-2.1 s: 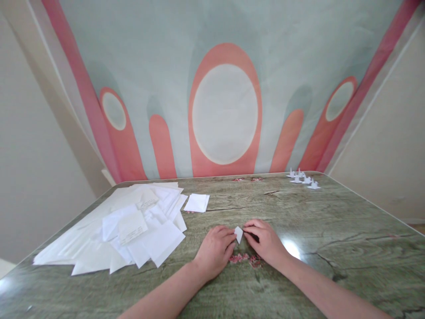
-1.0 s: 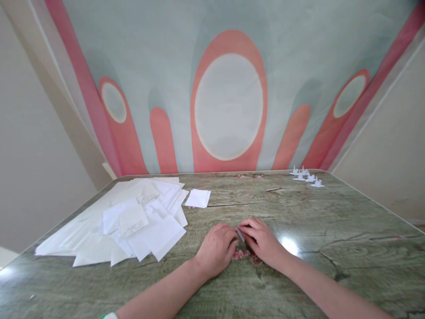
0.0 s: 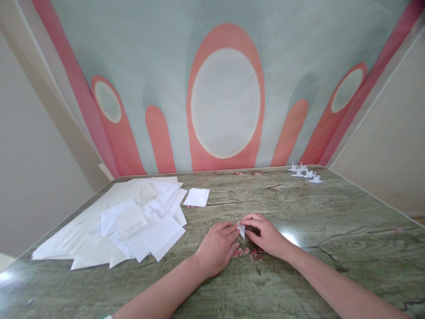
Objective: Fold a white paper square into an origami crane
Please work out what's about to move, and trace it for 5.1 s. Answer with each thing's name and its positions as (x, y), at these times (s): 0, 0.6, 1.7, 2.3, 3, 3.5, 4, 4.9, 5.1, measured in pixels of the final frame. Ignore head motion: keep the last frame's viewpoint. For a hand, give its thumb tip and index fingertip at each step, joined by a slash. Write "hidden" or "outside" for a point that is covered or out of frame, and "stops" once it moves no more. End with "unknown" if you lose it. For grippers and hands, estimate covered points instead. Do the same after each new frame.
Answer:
right hand: (248, 231)/(239, 225) (248, 231)/(239, 226) (249, 230)/(239, 226) (248, 230)/(239, 226) (248, 226)/(243, 221) (247, 229)/(241, 223) (245, 226)/(240, 226) (240, 224)/(241, 230) (239, 221)/(243, 227)

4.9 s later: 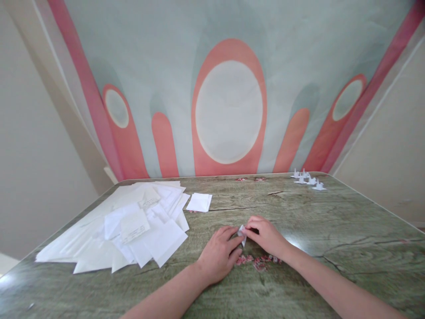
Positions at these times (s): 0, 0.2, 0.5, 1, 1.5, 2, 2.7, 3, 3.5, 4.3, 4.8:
left hand: (240, 251)/(247, 239) (240, 252)/(246, 238) (240, 250)/(244, 233) (246, 256)/(247, 238) (250, 262)/(248, 241) (251, 263)/(247, 245) (249, 263)/(246, 247) (243, 255)/(246, 244) (243, 255)/(246, 244) (245, 260)/(247, 242) (240, 247)/(239, 232)
right hand: (243, 230)/(244, 236) (242, 227)/(246, 234) (242, 227)/(246, 234) (244, 228)/(247, 230) (242, 226)/(246, 226) (245, 223)/(248, 225) (246, 237)/(242, 235) (247, 236)/(241, 235) (248, 238)/(241, 234) (248, 240)/(240, 232) (249, 241)/(239, 231)

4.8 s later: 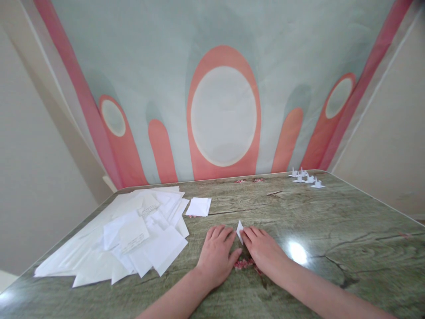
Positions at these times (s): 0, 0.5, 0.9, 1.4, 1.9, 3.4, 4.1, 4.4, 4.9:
right hand: (250, 244)/(240, 234) (250, 244)/(240, 233) (249, 243)/(240, 233) (250, 243)/(241, 235) (248, 243)/(242, 235) (250, 244)/(242, 238) (261, 251)/(241, 239) (258, 241)/(243, 235) (260, 240)/(240, 229)

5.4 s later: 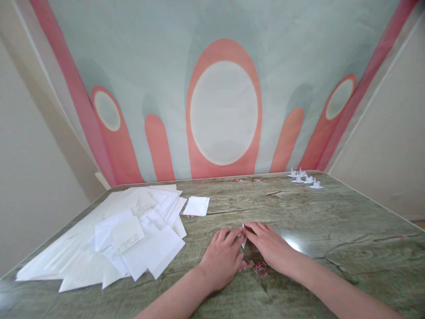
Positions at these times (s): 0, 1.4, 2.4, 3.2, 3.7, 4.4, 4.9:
left hand: (244, 255)/(248, 237) (247, 257)/(248, 237) (250, 260)/(249, 238) (246, 257)/(248, 243) (235, 248)/(240, 237) (238, 246)/(244, 231) (241, 248)/(246, 233)
right hand: (256, 243)/(242, 231) (252, 236)/(241, 227) (256, 243)/(244, 233) (254, 239)/(245, 235) (253, 241)/(244, 236) (247, 239)/(242, 239) (245, 240)/(242, 239)

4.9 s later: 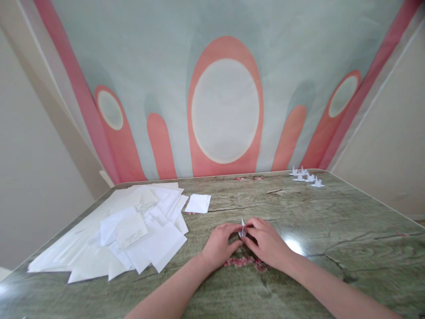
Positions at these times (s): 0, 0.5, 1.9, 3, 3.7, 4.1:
left hand: (242, 244)/(246, 230) (242, 242)/(247, 231) (241, 242)/(247, 232) (234, 234)/(240, 227) stops

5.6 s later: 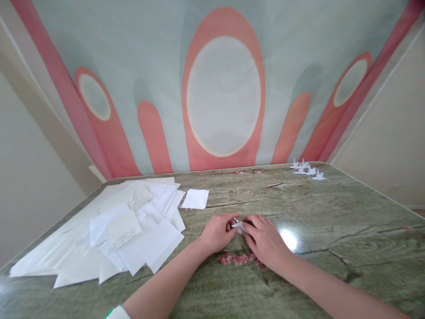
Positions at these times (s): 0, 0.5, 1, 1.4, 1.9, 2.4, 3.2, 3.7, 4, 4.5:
left hand: (235, 230)/(242, 218) (235, 229)/(243, 226) (240, 230)/(244, 225) (235, 226)/(242, 224) (237, 227)/(241, 228) (234, 233)/(238, 232) (230, 226)/(229, 215) (230, 227)/(229, 212) (229, 225)/(226, 206) (236, 221)/(233, 221)
right hand: (247, 232)/(239, 228) (244, 230)/(241, 230) (245, 230)/(243, 232) (243, 231)/(241, 230) (244, 232)/(240, 233) (245, 234)/(238, 233) (243, 235)/(239, 239) (237, 225)/(236, 224) (236, 221)/(236, 224) (236, 217)/(235, 219)

